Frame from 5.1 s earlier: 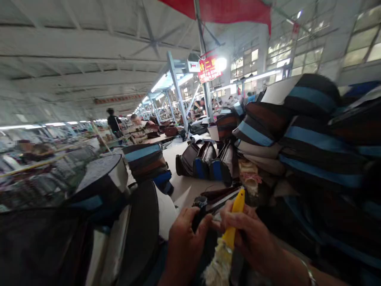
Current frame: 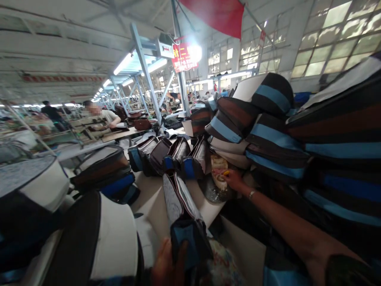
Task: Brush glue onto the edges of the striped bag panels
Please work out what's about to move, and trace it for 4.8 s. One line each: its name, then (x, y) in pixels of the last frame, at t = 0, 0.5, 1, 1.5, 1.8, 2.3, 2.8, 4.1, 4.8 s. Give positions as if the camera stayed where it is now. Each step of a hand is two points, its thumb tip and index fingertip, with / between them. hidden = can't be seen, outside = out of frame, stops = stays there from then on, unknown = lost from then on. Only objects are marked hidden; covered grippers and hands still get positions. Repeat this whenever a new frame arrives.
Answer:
yellow-handled glue brush: (224, 174) (227, 184) (229, 169) (203, 184) (198, 191) (221, 175) (196, 185) (203, 222) (203, 186)
blue-striped bag panel with patterned lining: (185, 218) (182, 212) (178, 214) (183, 211) (183, 210) (183, 208) (184, 208) (177, 221) (185, 235)
left hand: (183, 243)/(180, 241) (177, 228)/(175, 218) (181, 220)/(185, 220) (189, 218)/(194, 217) (192, 218)/(196, 215) (191, 219)/(196, 204) (198, 221)/(204, 210) (181, 223)/(168, 214) (171, 213)/(178, 207)
right hand: (218, 174)/(220, 175) (223, 183)/(223, 182) (225, 165)/(228, 170) (196, 185)/(200, 190) (194, 190)/(198, 193) (209, 178)/(212, 184) (195, 187)/(204, 191) (203, 198)/(202, 209) (190, 189)/(186, 191)

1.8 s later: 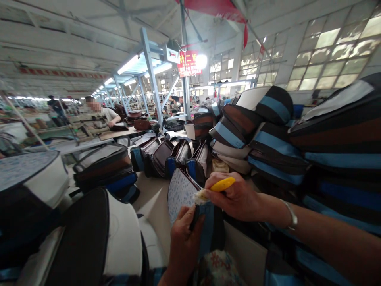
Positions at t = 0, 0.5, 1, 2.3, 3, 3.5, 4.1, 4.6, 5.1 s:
yellow-handled glue brush: (214, 189) (236, 175) (209, 184) (217, 219) (222, 184) (221, 184) (274, 180) (229, 197) (241, 194)
blue-striped bag panel with patterned lining: (193, 209) (193, 207) (194, 208) (191, 218) (199, 232) (197, 231) (213, 213) (189, 215) (192, 222)
left hand: (203, 217)/(206, 215) (201, 218)/(206, 204) (207, 221)/(213, 210) (194, 220)/(181, 212) (186, 210)/(190, 205) (185, 217)/(179, 207) (183, 184)/(183, 179) (220, 250)/(199, 229) (202, 237)/(207, 237)
right hand: (212, 188)/(214, 192) (225, 178)/(227, 183) (208, 187)/(217, 190) (216, 197)/(217, 207) (208, 186)/(207, 188) (213, 182)/(211, 184) (279, 174)/(280, 182) (235, 190)/(239, 203) (243, 181)/(244, 185)

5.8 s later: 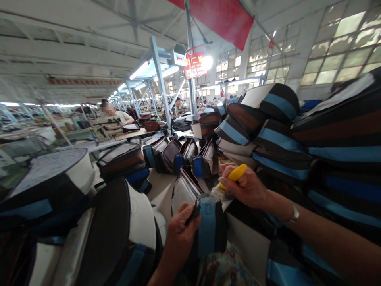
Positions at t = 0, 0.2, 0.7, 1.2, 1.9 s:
yellow-handled glue brush: (229, 180) (225, 184) (217, 179) (212, 183) (213, 213)
blue-striped bag panel with patterned lining: (199, 211) (199, 207) (200, 208) (197, 207) (186, 202)
left hand: (200, 214)/(204, 217) (201, 213)/(204, 210) (211, 219)/(215, 214) (207, 219)/(212, 215) (192, 216)/(188, 204)
right hand: (220, 182)/(223, 187) (224, 180)/(226, 187) (209, 182)/(220, 188) (208, 184)/(220, 189) (210, 196)/(213, 204)

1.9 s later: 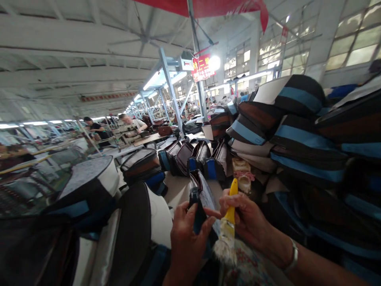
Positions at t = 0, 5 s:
yellow-handled glue brush: (230, 218) (251, 173)
blue-striped bag panel with patterned lining: (202, 205) (206, 146)
right hand: (226, 200)/(229, 208) (245, 175)/(245, 176)

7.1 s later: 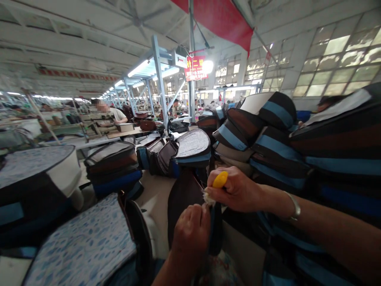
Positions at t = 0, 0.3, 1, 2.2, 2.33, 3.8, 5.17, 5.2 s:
yellow-handled glue brush: (216, 186) (209, 185) (235, 194) (203, 174) (194, 177) hidden (219, 191) (223, 189)
blue-striped bag panel with black and white side: (192, 208) (192, 205) (198, 229) (193, 233) (192, 232) (195, 203) (190, 214) (190, 214)
left hand: (205, 214)/(208, 209) (212, 214)/(215, 212) (185, 211)/(183, 207) (174, 209)/(175, 206) (174, 210)/(173, 207) (218, 227)/(200, 214) (191, 221)/(193, 217) (192, 221)/(193, 217)
right hand: (210, 185)/(215, 189) (207, 186)/(214, 189) (235, 179)/(236, 187) (194, 168)/(195, 176) (191, 174)/(191, 181) unknown

